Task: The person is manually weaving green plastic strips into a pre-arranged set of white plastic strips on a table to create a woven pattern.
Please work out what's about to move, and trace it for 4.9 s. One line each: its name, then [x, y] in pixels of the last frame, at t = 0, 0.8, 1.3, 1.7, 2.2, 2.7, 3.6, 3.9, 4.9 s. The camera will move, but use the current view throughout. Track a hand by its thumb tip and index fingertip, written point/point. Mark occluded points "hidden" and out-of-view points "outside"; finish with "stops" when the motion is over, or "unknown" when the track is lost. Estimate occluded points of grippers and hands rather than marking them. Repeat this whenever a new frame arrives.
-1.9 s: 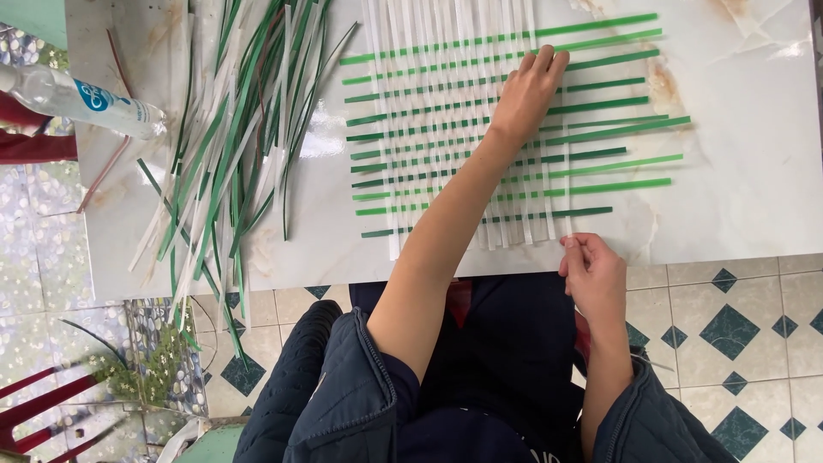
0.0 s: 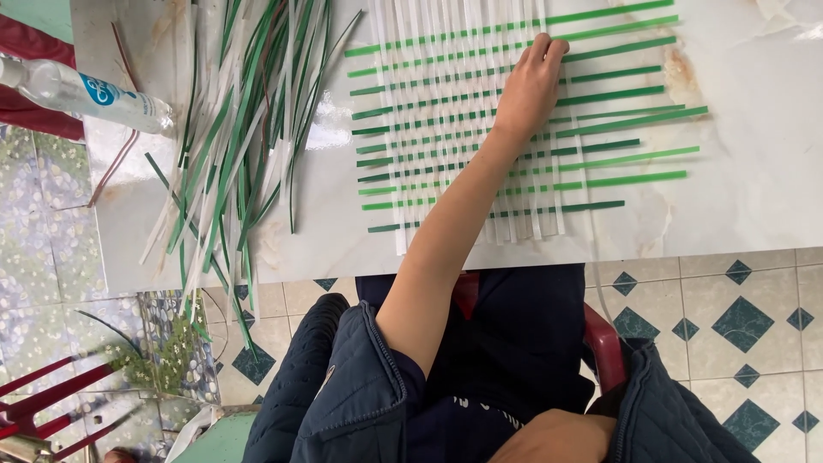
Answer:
translucent white plastic strip: [585, 180] [583, 179] [584, 176] [580, 174] [582, 171] [581, 169] [582, 163] stops
left hand: [540, 66]/[561, 53] [532, 74]/[568, 48] [542, 64]/[564, 49] [537, 64]/[562, 48] [532, 68]/[555, 64] [546, 56]/[558, 50] [541, 63]/[560, 49] [543, 58]/[561, 52] [559, 54]/[562, 51]
right hand: outside [586, 244]/[605, 246] [590, 245]/[596, 251] [585, 240]/[585, 239] [585, 236]/[586, 236] [587, 235]/[588, 237] stops

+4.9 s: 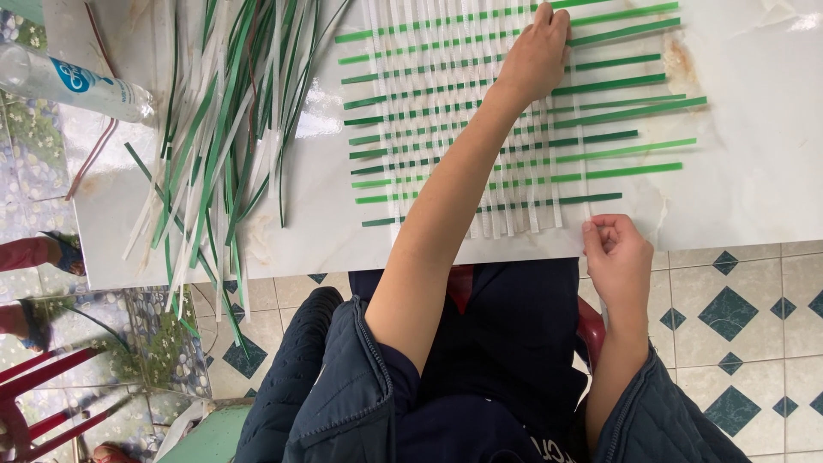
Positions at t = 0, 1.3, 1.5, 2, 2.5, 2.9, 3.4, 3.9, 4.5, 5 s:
translucent white plastic strip: [583, 154] [586, 151] [584, 147] [585, 144] [587, 140] [584, 139] [581, 138] [578, 120] [582, 119] [582, 115]
left hand: [559, 45]/[562, 41] [556, 55]/[573, 28] [559, 58]/[582, 4] [561, 53]/[579, 29] [561, 51]/[583, 17] [546, 50]/[587, 10] [542, 49]/outside [525, 19]/outside [527, 27]/outside [530, 26]/outside
right hand: [588, 225]/[588, 227] [594, 245]/[596, 257] [595, 244]/[597, 256] [595, 239]/[597, 250] [593, 237]/[595, 249] [594, 235]/[597, 246] [591, 228]/[593, 239] stops

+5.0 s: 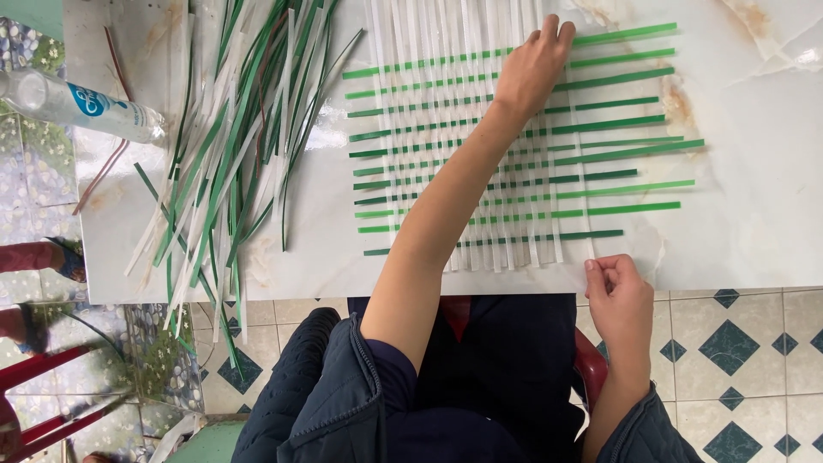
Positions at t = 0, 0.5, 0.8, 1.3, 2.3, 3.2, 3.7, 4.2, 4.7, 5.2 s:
translucent white plastic strip: [579, 152] [579, 152] [576, 146] [576, 146] [579, 152] [578, 141] [581, 139] [565, 141] stops
left hand: [530, 63]/[560, 34] [568, 54]/[558, 41] [560, 48]/[557, 42] [560, 45]/[557, 34] [545, 44]/[548, 33] [540, 46]/[552, 23] [580, 134]/[593, 97] [581, 136]/[571, 104] [579, 146]/[567, 105] [582, 138]/[567, 100]
right hand: [591, 263]/[591, 274] [589, 262]/[590, 273] [584, 255]/[586, 263] [594, 268]/[584, 272] [593, 285]/[577, 295] [589, 262]/[572, 268] [590, 265]/[580, 269] [579, 254]/[574, 258] [596, 262]/[592, 264] [590, 249]/[588, 251]

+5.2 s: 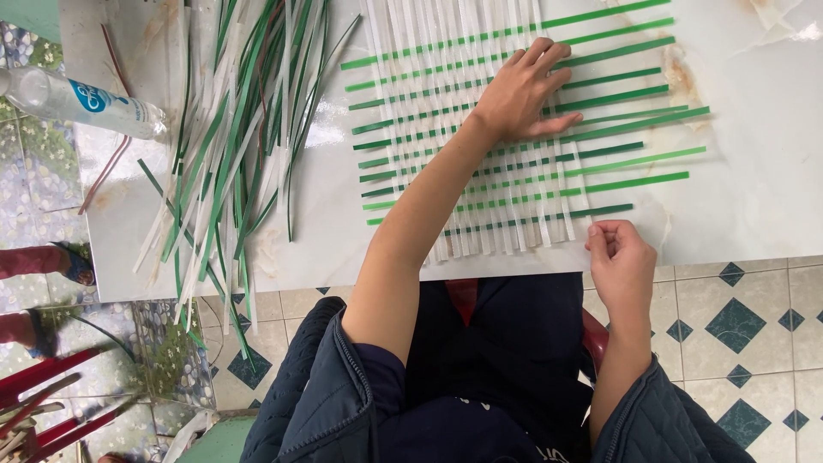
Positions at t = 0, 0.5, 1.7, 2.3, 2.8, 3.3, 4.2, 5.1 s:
translucent white plastic strip: [563, 122] [560, 126] [557, 137] [568, 135] [567, 137] [565, 157] [542, 140] [542, 140]
dark green plastic strip: [502, 224] [502, 224] [502, 224] [502, 224] [502, 224] [502, 224] [504, 227] [519, 222]
left hand: [582, 118]/[566, 80] [583, 108]/[562, 86] [458, 228]/[463, 179] [455, 234]/[467, 180] [454, 228]/[467, 180] [459, 232]/[469, 185] [507, 228]/[469, 181] [506, 217]/[466, 172]
right hand: [593, 229]/[592, 232] [572, 239]/[572, 239] [543, 223]/[534, 192] [551, 229]/[539, 196] [549, 221]/[537, 197] [562, 230]/[536, 207] [595, 225]/[598, 220] [607, 214]/[600, 213]

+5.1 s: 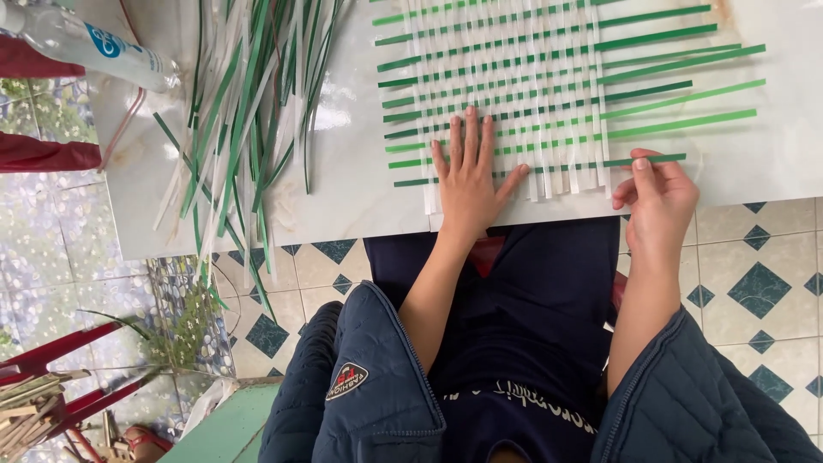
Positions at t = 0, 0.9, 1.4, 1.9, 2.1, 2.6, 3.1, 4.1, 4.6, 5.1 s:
dark green plastic strip: [543, 170] [550, 164] [555, 160] [391, 123] [447, 96] hidden hidden hidden hidden hidden
medium green plastic strip: hidden hidden hidden hidden hidden hidden hidden [244, 156] [211, 200] [332, 120]
left hand: [529, 166]/[488, 116] [525, 159]/[483, 111] [460, 163]/[474, 122] [390, 136]/[419, 136] [459, 158]/[467, 149] [293, 78]/[282, 54] [249, 131]/[247, 127] [235, 150]/[235, 136] [211, 195]/[219, 189] [337, 132]/[342, 122]

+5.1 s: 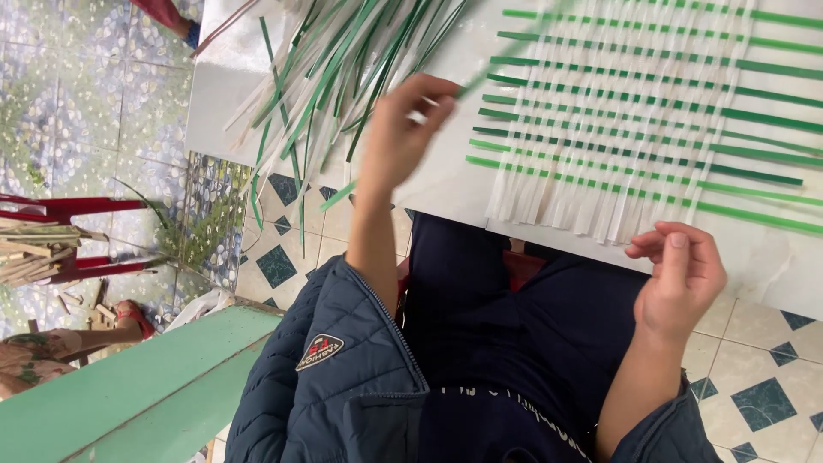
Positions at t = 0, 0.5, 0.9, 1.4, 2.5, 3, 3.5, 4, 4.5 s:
medium green plastic strip: [457, 94] [643, 212] [651, 213] [628, 204] [630, 209] [503, 221] [794, 277] outside outside
left hand: [457, 107]/[465, 99] [609, 199]/[620, 205] [585, 202]/[606, 199] [572, 196]/[590, 198] [576, 203]/[591, 196] [600, 221]/[611, 219] [659, 234]/[653, 233] [686, 230]/[689, 201] [686, 229]/[688, 194]
right hand: [675, 232]/[656, 227] [652, 214]/[633, 220] [662, 213]/[641, 217] [628, 243]/[641, 217] [623, 233]/[649, 217] [650, 246]/[648, 228] [768, 262]/[737, 259] outside/[816, 274] outside/[815, 260]

